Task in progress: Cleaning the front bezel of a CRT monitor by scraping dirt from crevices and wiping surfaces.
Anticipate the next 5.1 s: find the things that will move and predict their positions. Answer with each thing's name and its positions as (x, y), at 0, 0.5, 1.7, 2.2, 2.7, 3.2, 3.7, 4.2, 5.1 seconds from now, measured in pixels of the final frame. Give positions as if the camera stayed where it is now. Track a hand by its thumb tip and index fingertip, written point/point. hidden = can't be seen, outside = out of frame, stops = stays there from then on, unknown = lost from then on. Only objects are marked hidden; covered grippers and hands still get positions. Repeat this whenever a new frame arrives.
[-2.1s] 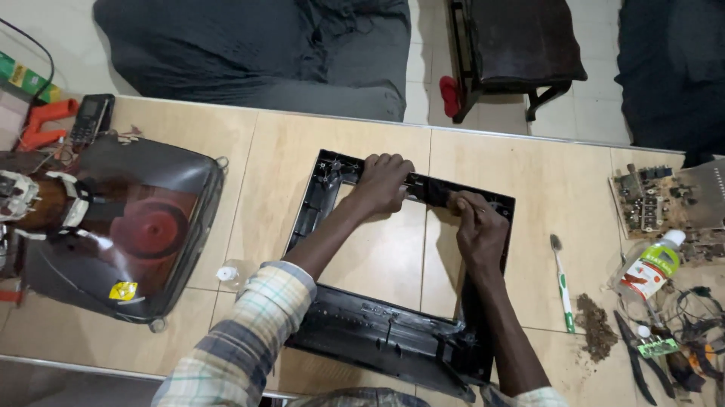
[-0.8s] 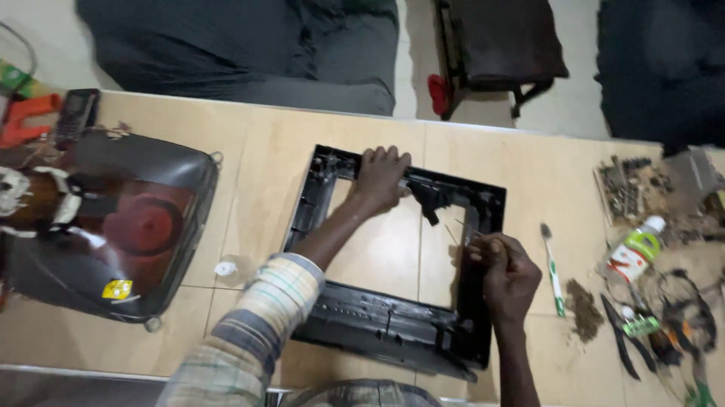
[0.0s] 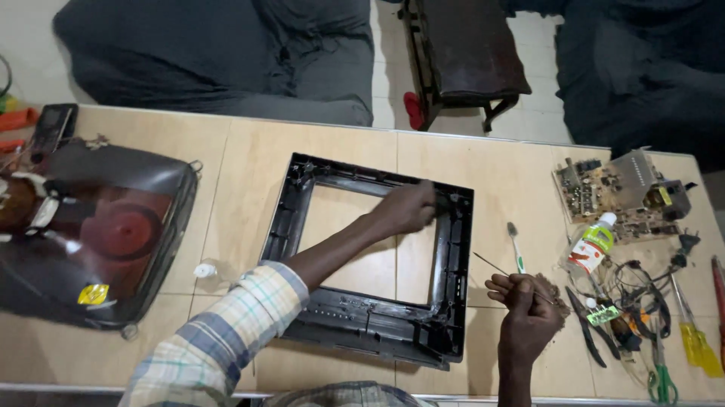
small black cloth: (432, 202) (453, 260) (454, 236) (449, 237) (449, 236) (452, 238) (450, 238) (452, 239) (446, 243)
thin metal rod: (501, 271) (496, 281) (487, 254) (475, 240) (469, 232) (470, 235) (471, 238) (467, 242) hidden
left hand: (429, 210)/(424, 208) (451, 249)/(457, 246) (451, 231)/(452, 228) (451, 270)/(445, 210) (447, 268)/(442, 211) (444, 265)/(444, 209) (445, 269)/(447, 216) stops
right hand: (526, 280)/(507, 281) (537, 284)/(506, 288) (507, 259)/(488, 255) (477, 244)/(471, 235) (468, 236)/(464, 232) (468, 255)/(459, 238) (475, 240)/(464, 237) (476, 255)/(464, 241) (459, 254)/(452, 236)

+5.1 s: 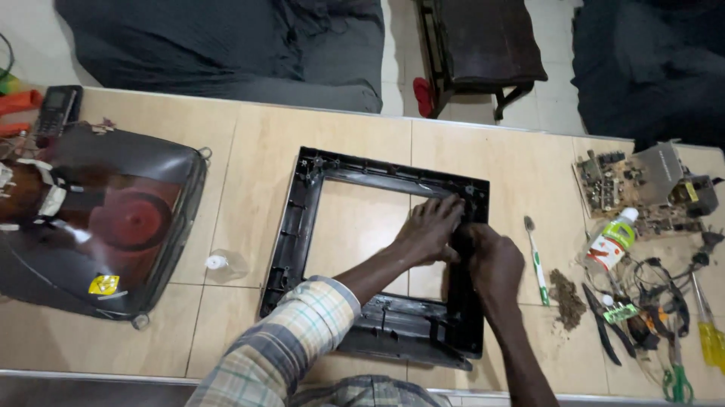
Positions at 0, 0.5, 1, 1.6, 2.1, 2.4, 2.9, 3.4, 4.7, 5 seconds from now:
small black cloth: (462, 237) (462, 235) (460, 281) (469, 258) (472, 255) (469, 269) (443, 281) (477, 278) (466, 289) (468, 285)
thin metal rod: hidden hidden hidden (496, 271) (512, 258) (501, 273) (535, 294) (535, 292) hidden hidden
left hand: (457, 262)/(461, 211) (456, 260)/(461, 207) (459, 263)/(463, 203) (460, 266)/(465, 209) (462, 267)/(467, 208) (459, 266)/(466, 208) (460, 267)/(463, 246) (474, 272)/(478, 249) (447, 303)/(479, 255) (447, 303)/(479, 259)
right hand: (476, 249)/(469, 231) (477, 223)/(472, 225) (497, 293)/(473, 281) (498, 271)/(490, 271) (520, 259)/(506, 261) (508, 271)/(492, 278) (567, 302)/(540, 297) (556, 301)/(533, 292) (485, 292)/(485, 289) (494, 275)/(488, 276)

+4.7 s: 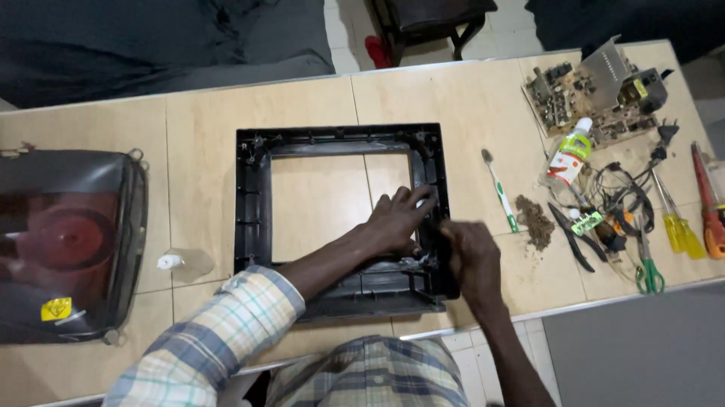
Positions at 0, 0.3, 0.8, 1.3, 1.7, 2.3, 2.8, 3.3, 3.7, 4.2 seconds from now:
CRT monitor front bezel: (343, 219) (343, 217) (343, 217) (359, 221) (359, 221) (392, 211) (372, 177) (259, 200) (272, 167) (308, 174)
small black cloth: (432, 235) (433, 230) (418, 241) (430, 234) (521, 241) (510, 217) (475, 222) (217, 308) (248, 147) (315, 165)
thin metal rod: hidden hidden (492, 288) (475, 293) stops
left hand: (417, 252)/(438, 198) (416, 253)/(438, 202) (405, 244)/(433, 206) (426, 238)/(425, 231) (494, 273)/(486, 233) (383, 315)/(392, 303) (264, 319)/(272, 271) (260, 355)/(205, 267) (284, 268)/(190, 244) (307, 269)/(221, 246)
right hand: (445, 232)/(445, 230) (450, 214)/(446, 216) (514, 262)/(505, 278) (493, 265)/(496, 270) (547, 242)/(544, 234) (491, 225)/(501, 221) (480, 259)/(483, 218) (253, 377)/(222, 329) (285, 183)/(263, 155) (355, 179)/(364, 207)

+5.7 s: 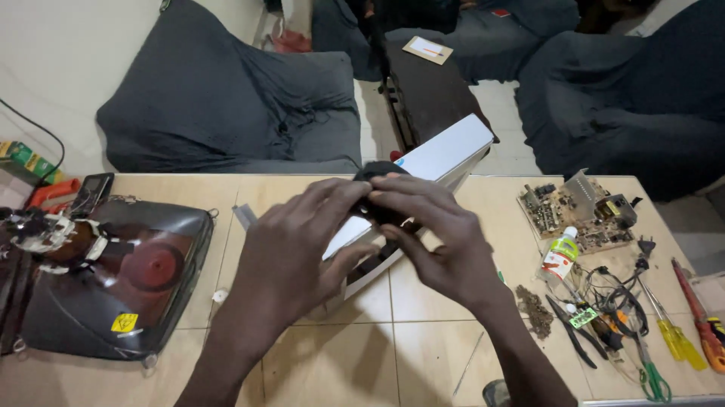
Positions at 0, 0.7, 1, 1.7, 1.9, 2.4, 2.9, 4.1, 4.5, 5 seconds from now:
CRT monitor front bezel: (379, 220) (391, 213) (386, 210) (376, 201) (374, 197) (371, 190) stops
small black cloth: (382, 187) (391, 199) (394, 197) (387, 192) (383, 188) (383, 188) (385, 184) (397, 177) (382, 188) (380, 192)
thin metal rod: (471, 360) (474, 356) (476, 353) (494, 238) (454, 213) (428, 198) (432, 198) (425, 188) (434, 165) (401, 202)
left hand: (375, 243)/(367, 187) (369, 234)/(369, 199) (369, 235)/(371, 197) (370, 232)/(369, 193) (371, 230)/(369, 192) (372, 232)/(354, 191) (375, 228)/(353, 169) (375, 226)/(361, 178) stops
right hand: (384, 226)/(374, 196) (468, 358)/(474, 371) (468, 358)/(476, 382) (512, 238)/(485, 241) (439, 206)/(427, 193) (407, 191)/(410, 195) (410, 193)/(413, 206) (425, 200)/(441, 187) (412, 176)/(425, 181) (395, 211)/(399, 219)

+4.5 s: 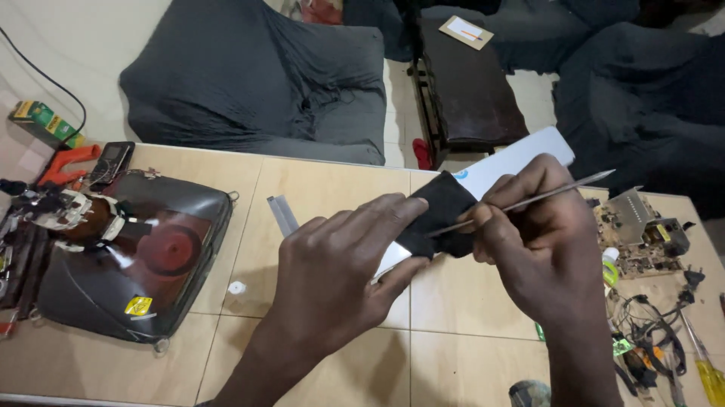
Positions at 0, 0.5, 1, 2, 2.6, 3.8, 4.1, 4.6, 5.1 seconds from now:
CRT monitor front bezel: (431, 215) (430, 214) (429, 216) (426, 215) (431, 214) (428, 212) (429, 212) (433, 216) (459, 229)
small black cloth: (439, 215) (436, 216) (448, 211) (451, 221) (435, 232) (431, 230) (452, 252) (408, 324) (408, 324)
thin metal rod: (521, 205) (463, 235) (479, 221) (479, 220) (496, 251) (512, 289) (516, 273) (468, 329) (477, 334)
left hand: (425, 260)/(420, 201) (421, 261)/(420, 195) (426, 253)/(418, 185) (421, 255)/(419, 193) (426, 259)/(425, 196) (424, 259)/(418, 175) (427, 255)/(434, 211) (433, 261)/(404, 209) (444, 278)/(418, 221)
right hand: (479, 206)/(494, 214) (449, 240)/(454, 251) (478, 220)/(496, 239) (484, 221)/(498, 240) (469, 240)/(490, 251) (472, 253)/(494, 275) (509, 271)/(519, 269) (446, 323)/(455, 332) (472, 343)/(489, 326)

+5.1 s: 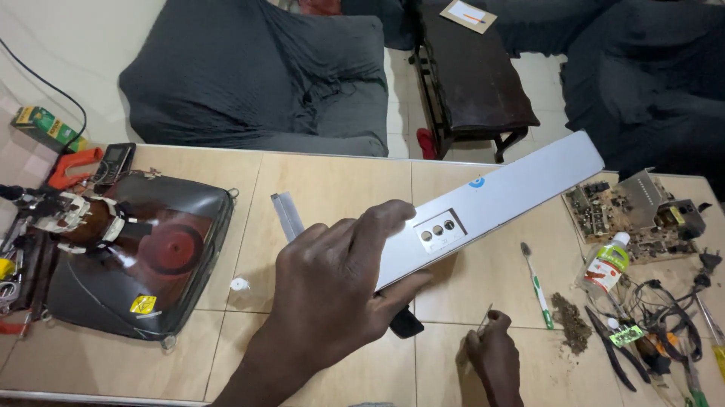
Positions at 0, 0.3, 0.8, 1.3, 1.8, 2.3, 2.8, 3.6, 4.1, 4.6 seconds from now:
CRT monitor front bezel: (447, 220) (441, 212) (444, 210) (425, 214) (427, 211) (426, 217) (401, 226) (384, 214) (399, 215) (403, 212)
small black cloth: (406, 323) (406, 323) (564, 247) (588, 122) (593, 113) (584, 121) (414, 183) (232, 253) (409, 158) (519, 99)
left hand: (434, 271)/(404, 213) (420, 257)/(389, 194) (412, 267)/(389, 169) (410, 255)/(389, 186) (411, 256)/(388, 186) (412, 259)/(387, 193) (365, 276)/(305, 207) (351, 272)/(291, 185) (380, 284)/(333, 215) (385, 274)/(329, 228)
right hand: (476, 334)/(493, 317) (406, 320)/(417, 296) (574, 265)/(576, 252) (559, 142)/(534, 100) (563, 143)/(560, 91) (562, 148)/(550, 97) (461, 191)/(449, 139) (305, 324)/(299, 233) (377, 272)/(344, 206) (557, 78)/(553, 68)

